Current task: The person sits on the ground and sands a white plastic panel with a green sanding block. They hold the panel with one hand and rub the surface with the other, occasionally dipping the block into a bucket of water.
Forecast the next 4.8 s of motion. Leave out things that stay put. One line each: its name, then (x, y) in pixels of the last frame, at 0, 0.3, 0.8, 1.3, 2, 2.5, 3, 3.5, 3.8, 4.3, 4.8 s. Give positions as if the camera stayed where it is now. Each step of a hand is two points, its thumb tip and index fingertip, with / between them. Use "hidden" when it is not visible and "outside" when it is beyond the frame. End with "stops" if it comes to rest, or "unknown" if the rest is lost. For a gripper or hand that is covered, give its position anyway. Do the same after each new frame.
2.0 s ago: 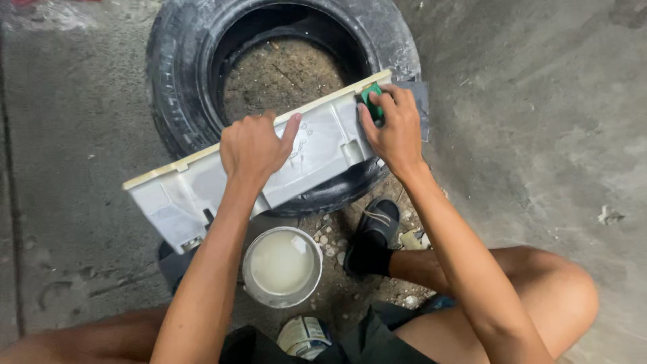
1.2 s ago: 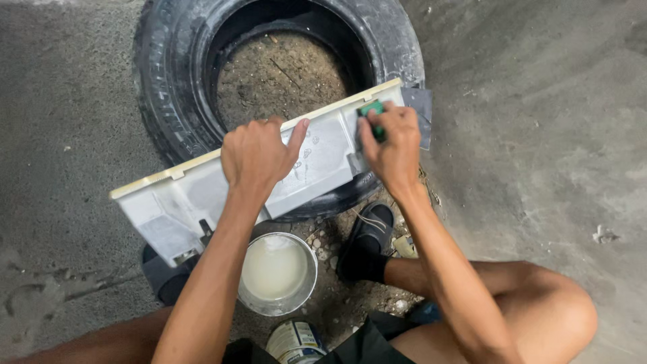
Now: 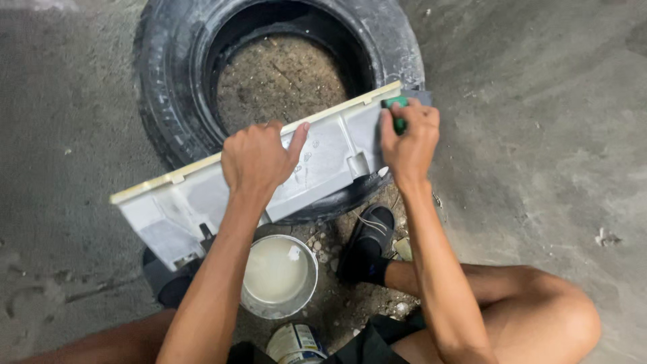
green sanding block: (395, 111) (380, 121) (362, 133) (353, 128) (360, 141) (357, 128) (407, 108) (395, 111) (404, 107) (399, 105) (403, 116)
right hand: (377, 120)/(385, 112) (370, 124)/(375, 120) (350, 136)/(359, 127) (348, 141)/(356, 133) (360, 140)/(365, 132) (349, 133)/(359, 127) (397, 111)/(406, 107) (394, 111)/(399, 106) (389, 113)/(396, 108) (387, 115)/(394, 110) (390, 118)/(400, 115)

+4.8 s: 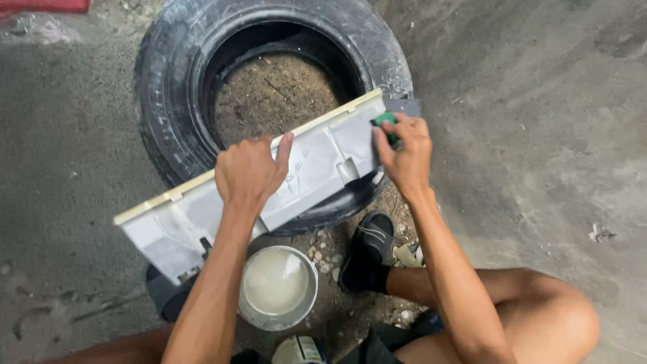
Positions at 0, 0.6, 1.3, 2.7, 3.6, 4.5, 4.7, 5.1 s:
white plastic panel: (258, 187) (256, 204) (263, 203) (259, 224) (263, 202) (247, 204) (249, 211) (260, 217)
green sanding block: (385, 127) (396, 176) (388, 173) (463, 178) (375, 182) (411, 182) (444, 188) (444, 196)
left hand: (289, 138)/(267, 147) (293, 151)/(267, 166) (303, 154)/(274, 164) (301, 174)/(269, 177) (345, 156)/(334, 132) (326, 139)/(311, 145) (329, 147)/(316, 147) (346, 155)/(328, 156)
right hand: (373, 129)/(382, 126) (378, 184)/(387, 182) (375, 182)/(381, 175) (455, 181)/(466, 176) (365, 194)/(369, 182) (404, 192)/(416, 173) (436, 195)/(449, 175) (440, 205)/(450, 178)

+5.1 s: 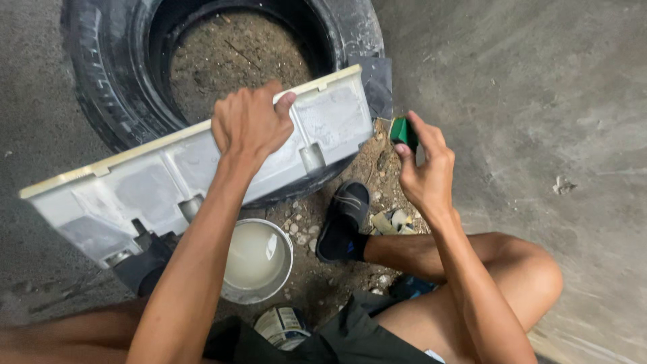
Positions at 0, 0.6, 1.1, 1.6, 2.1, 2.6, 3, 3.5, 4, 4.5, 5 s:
white plastic panel: (202, 167) (211, 161) (196, 161) (198, 156) (202, 158) (191, 160) (184, 160) (168, 155) (165, 151) (178, 157) (209, 160)
green sanding block: (403, 133) (323, 128) (305, 136) (299, 116) (315, 143) (305, 118) (302, 132) (284, 115) (294, 135) (294, 109) (340, 137)
left hand: (296, 92)/(278, 97) (261, 102)/(243, 97) (279, 90)/(255, 94) (281, 85)/(259, 93) (284, 86)/(261, 93) (276, 87)/(253, 95) (267, 86)/(244, 99) (251, 79)/(230, 90) (250, 76)/(230, 86) (264, 85)/(243, 95) (292, 89)/(266, 99)
right hand: (399, 145)/(409, 113) (327, 144)/(323, 111) (323, 147)/(296, 112) (322, 139)/(297, 109) (330, 152)/(306, 121) (297, 134)/(304, 124) (288, 138)/(293, 128) (277, 130)/(280, 121) (281, 132)/(282, 120) (286, 134)/(292, 125) (325, 143)/(330, 133)

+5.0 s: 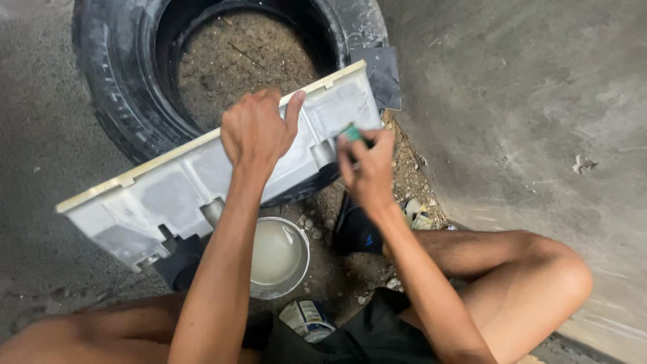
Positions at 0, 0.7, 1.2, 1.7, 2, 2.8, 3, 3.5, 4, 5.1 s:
white plastic panel: (224, 169) (214, 184) (227, 165) (237, 161) (236, 160) (230, 168) (226, 171) (229, 166) stops
green sanding block: (350, 136) (348, 152) (366, 143) (381, 135) (374, 136) (274, 204) (310, 180) (260, 214) (312, 171) (317, 173)
left hand: (300, 93)/(275, 105) (295, 105)/(270, 117) (306, 92)/(280, 102) (312, 89)/(288, 96) (310, 89)/(284, 103) (297, 95)/(275, 105) (293, 96)/(272, 104) (293, 96)/(271, 109) (296, 94)/(273, 104) (299, 97)/(277, 111)
right hand: (336, 143)/(340, 133) (337, 159)/(344, 152) (349, 153)/(356, 149) (359, 150)/(362, 148) (353, 151)/(358, 148) (273, 204)/(284, 201) (286, 194)/(289, 189) (261, 213)/(265, 209) (285, 190)/(287, 186) (289, 188)/(293, 184)

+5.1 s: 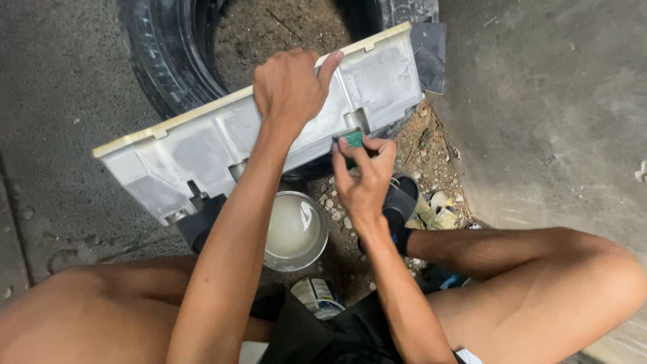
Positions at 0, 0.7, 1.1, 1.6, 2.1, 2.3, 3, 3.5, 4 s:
white plastic panel: (262, 126) (294, 135) (312, 130) (333, 138) (334, 139) (304, 142) (253, 145) (249, 148) (251, 136)
green sanding block: (350, 144) (305, 196) (407, 166) (489, 133) (481, 126) (458, 131) (312, 160) (305, 171) (295, 154)
left hand: (339, 57)/(313, 73) (352, 75)/(327, 73) (344, 82)/(323, 92) (345, 89)/(323, 103) (307, 103)/(301, 123) (265, 94)/(265, 116) (199, 94)/(204, 121) (218, 99)/(207, 121) (260, 44)/outside
right hand: (318, 157)/(322, 153) (287, 216)/(291, 205) (389, 170)/(402, 162) (483, 140)/(492, 134) (478, 136)/(483, 130) (455, 141)/(465, 124) (311, 169)/(309, 140) (297, 182)/(298, 151) (291, 170)/(292, 137)

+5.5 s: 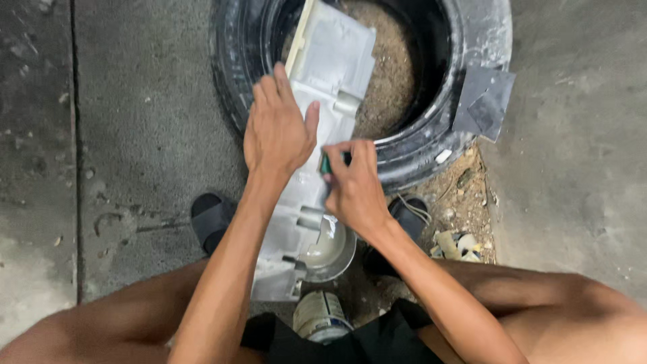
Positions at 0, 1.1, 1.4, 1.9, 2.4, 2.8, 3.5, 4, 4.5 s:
white plastic panel: (301, 154) (288, 167) stops
green sanding block: (329, 163) (323, 139) (315, 179) (300, 218) (290, 216) (307, 199) (316, 192) (285, 199) (274, 204)
left hand: (318, 104)/(276, 64) (296, 114)/(266, 95) (297, 113)/(261, 92) (300, 109)/(265, 91) (300, 108)/(266, 95) (297, 109)/(258, 89) (301, 105)/(268, 88) (294, 106)/(263, 93) (284, 101)/(263, 94)
right hand: (339, 166)/(327, 133) (326, 164)/(319, 140) (323, 201)/(310, 168) (317, 218)/(303, 188) (310, 220)/(297, 197) (313, 218)/(298, 190) (312, 203)/(318, 192) (282, 205)/(291, 205) (281, 213)/(280, 207)

